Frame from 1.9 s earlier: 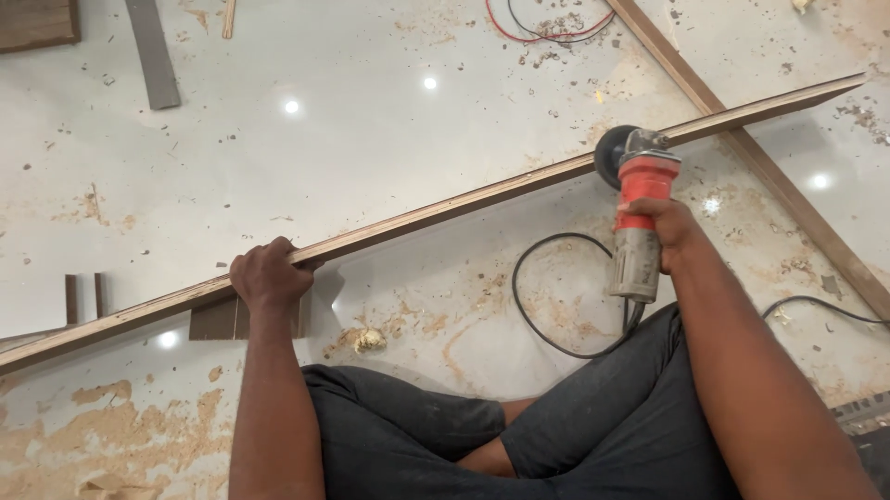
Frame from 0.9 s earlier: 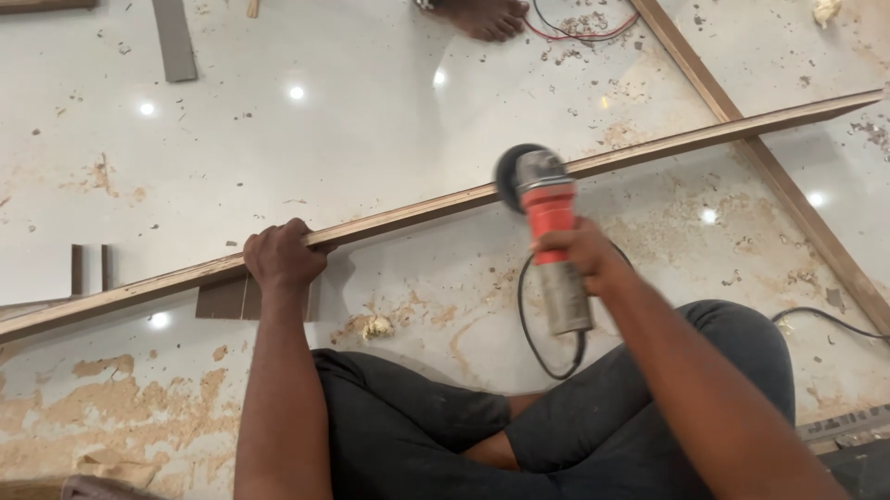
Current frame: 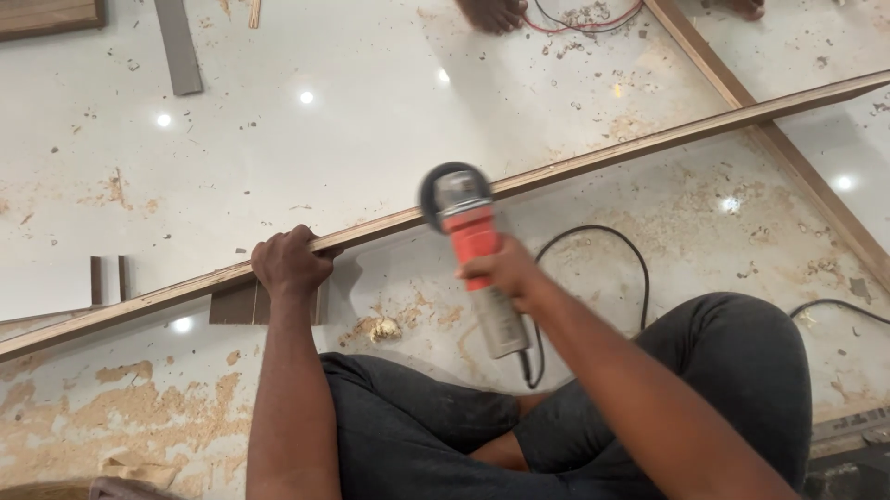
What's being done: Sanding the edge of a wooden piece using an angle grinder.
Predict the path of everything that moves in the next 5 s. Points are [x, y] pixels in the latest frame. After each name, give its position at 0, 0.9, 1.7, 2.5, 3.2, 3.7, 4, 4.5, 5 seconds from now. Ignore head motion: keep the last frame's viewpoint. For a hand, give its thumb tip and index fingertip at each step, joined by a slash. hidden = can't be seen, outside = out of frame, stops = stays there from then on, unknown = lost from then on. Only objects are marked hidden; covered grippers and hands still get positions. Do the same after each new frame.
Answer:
red and grey angle grinder: [478, 253] [687, 204] [477, 254] [688, 201] [487, 265] [619, 222] [673, 200] [467, 258] [614, 215]
long laminated plywood strip: [424, 217] [455, 208] [427, 215] [445, 209] [415, 215] [456, 203] [460, 201] [448, 206] [449, 205]
right hand: [459, 273]/[467, 249] [666, 199]/[664, 198] [461, 275]/[468, 250] [676, 199]/[670, 199] [469, 283]/[478, 261] [602, 224]/[604, 220] [655, 196]/[650, 199] [450, 273]/[465, 255] [595, 216]/[599, 213]

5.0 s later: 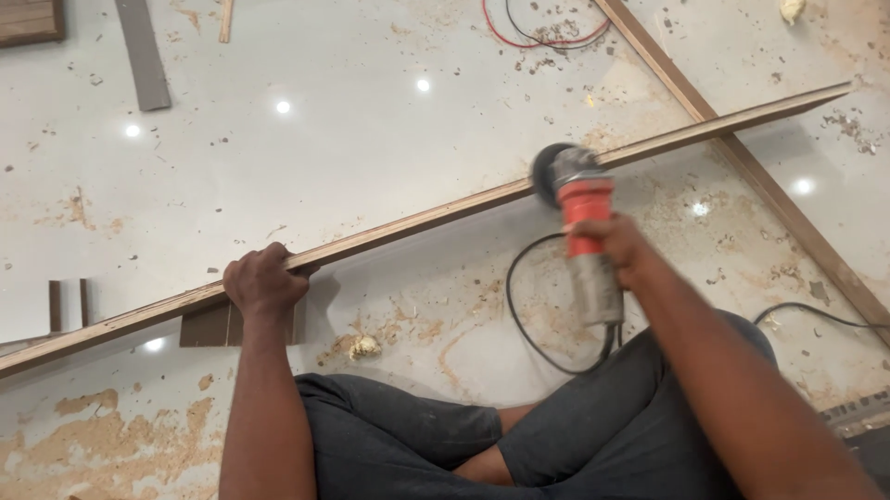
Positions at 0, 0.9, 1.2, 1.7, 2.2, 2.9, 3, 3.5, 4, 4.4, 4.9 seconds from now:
red and grey angle grinder: [587, 229] [451, 284] [558, 241] [662, 205] [429, 287] [687, 205] [708, 202] [640, 250] [639, 248] [626, 249] [618, 253]
long laminated plywood strip: [424, 221] [419, 226] [422, 221] [433, 219] [417, 226] [428, 222] [428, 222] [394, 246] [377, 237] [369, 239] [377, 244]
left hand: [311, 269]/[287, 269] [306, 272]/[280, 270] [293, 275]/[283, 268] [300, 273]/[284, 271] [287, 277]/[285, 273] [298, 274]/[279, 272] [301, 274]/[277, 273] [259, 295]/[229, 288] [189, 304]/[158, 303] [217, 297]/[201, 269] [363, 255]/[349, 236]
right hand: [568, 231]/[572, 227] [435, 299]/[443, 279] [541, 249]/[546, 236] [646, 200]/[643, 204] [413, 306]/[424, 284] [674, 198]/[667, 201] [700, 193]/[680, 202] [641, 264]/[609, 254] [646, 255]/[612, 252] [632, 255]/[598, 249] [623, 257]/[597, 245]

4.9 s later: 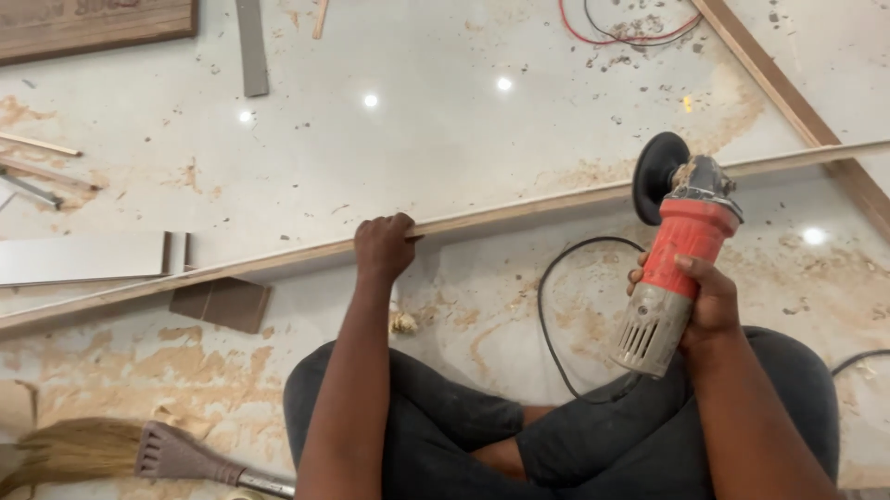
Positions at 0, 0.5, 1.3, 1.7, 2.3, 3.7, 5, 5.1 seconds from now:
red and grey angle grinder: [680, 256] [676, 252] [495, 252] [442, 247] [557, 232] [600, 220] [620, 218] [677, 205]
long laminated plywood strip: [431, 228] [410, 223] [373, 212] [378, 210] [404, 208] [425, 207] stops
left hand: [417, 236]/[406, 218] [359, 237]/[347, 233] [351, 224]/[345, 216] [351, 225]/[351, 215] [355, 229]/[355, 216] [364, 234]/[354, 221] stops
right hand: [683, 260]/[658, 245] [677, 261]/[654, 246] [476, 278]/[489, 251] [420, 265]/[437, 242] [534, 239]/[547, 227] [580, 229]/[591, 219] [599, 228]/[608, 218] [651, 211]/[662, 210]

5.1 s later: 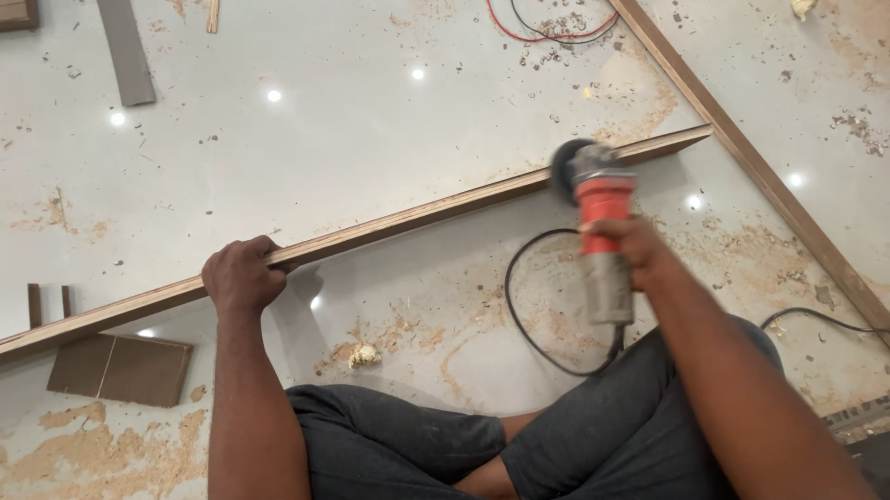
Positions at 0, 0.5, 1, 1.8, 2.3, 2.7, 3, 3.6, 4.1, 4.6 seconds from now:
red and grey angle grinder: [602, 225] [560, 237] [477, 270] [527, 250] [530, 248] [641, 224] [508, 257] [609, 222] [507, 245] [525, 247]
right hand: [583, 232]/[588, 229] [543, 250]/[547, 240] [461, 287]/[468, 266] [510, 265]/[516, 251] [515, 262]/[518, 249] [624, 219]/[624, 219] [486, 272]/[495, 255] [590, 226]/[597, 221] [483, 259]/[495, 245] [506, 257]/[512, 248]

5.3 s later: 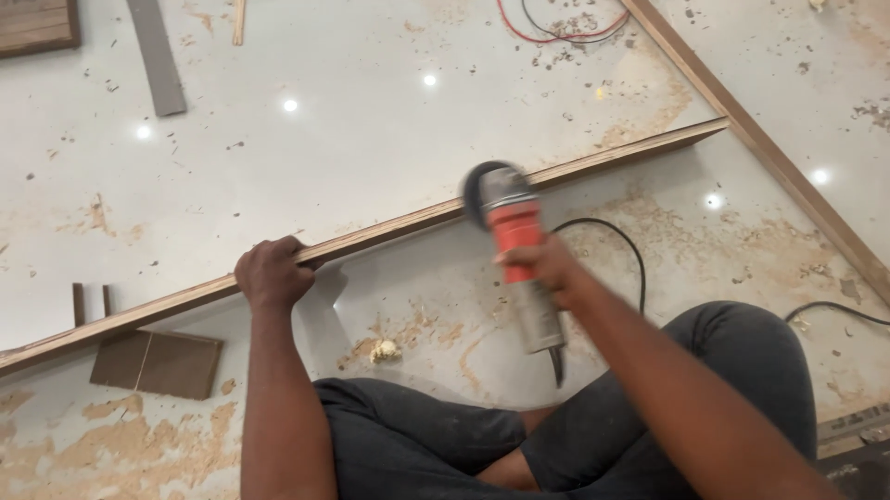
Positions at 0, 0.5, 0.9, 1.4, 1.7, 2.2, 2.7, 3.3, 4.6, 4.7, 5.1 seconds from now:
red and grey angle grinder: [519, 250] [464, 273] [615, 230] [706, 194] [726, 204] [654, 254] [427, 292] [570, 244] [492, 261] [480, 261] [624, 226]
long laminated plywood strip: [364, 239] [353, 244] [382, 233] [380, 236] [379, 241] [362, 245] [334, 247] [362, 239] [358, 243] stops
left hand: [317, 264]/[299, 257] [318, 264]/[299, 255] [308, 263]/[299, 253] [300, 273]/[283, 271] [300, 275]/[281, 271] [292, 277]/[272, 269] [289, 270]/[277, 261] [301, 268]/[285, 260] [287, 272]/[284, 263] [296, 272]/[282, 264] [298, 272]/[280, 264]
right hand: [501, 261]/[507, 252] [443, 286]/[452, 271] [598, 232]/[600, 226] [691, 191]/[687, 194] [713, 192]/[708, 195] [643, 253]/[633, 249] [410, 314]/[417, 284] [550, 254]/[554, 240] [477, 275]/[486, 257] [463, 274]/[470, 257] [608, 228]/[603, 231]

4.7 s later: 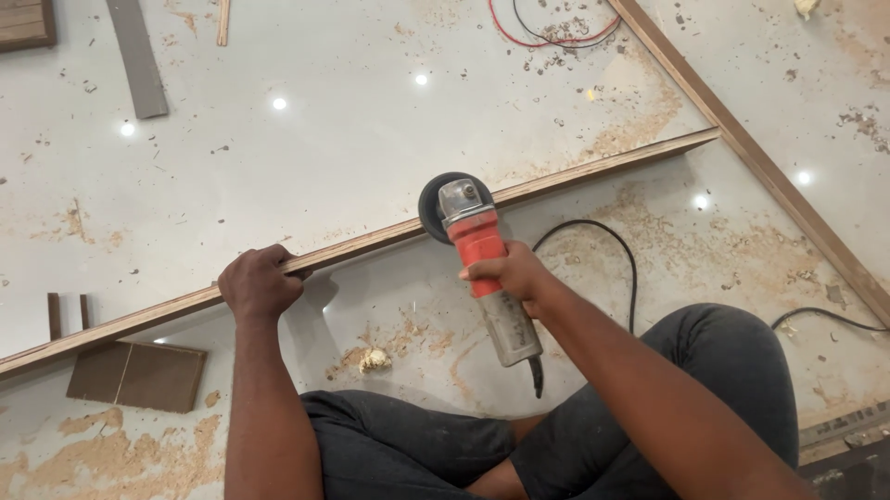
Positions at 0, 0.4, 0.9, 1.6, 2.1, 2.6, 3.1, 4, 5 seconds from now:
red and grey angle grinder: [483, 262] [632, 225] [650, 204] [629, 213] [625, 220] [621, 221] [620, 220] [623, 232] [451, 298]
long laminated plywood strip: [360, 244] [359, 246] [364, 243] [367, 245] [365, 244] [365, 244] [371, 245] [350, 240] [272, 276]
left hand: [302, 273]/[288, 266] [305, 273]/[287, 266] [310, 275]/[282, 265] [318, 274]/[279, 261] [313, 274]/[273, 261] [312, 275]/[273, 263] [314, 278]/[273, 261] [397, 247]/[353, 239] [325, 277]/[277, 266]
right hand: [465, 275]/[473, 258] [615, 226]/[610, 229] [647, 201]/[630, 200] [627, 211]/[604, 214] [621, 219]/[600, 222] [617, 220]/[598, 222] [615, 221]/[596, 220] [623, 236]/[603, 226] [438, 322]/[445, 289]

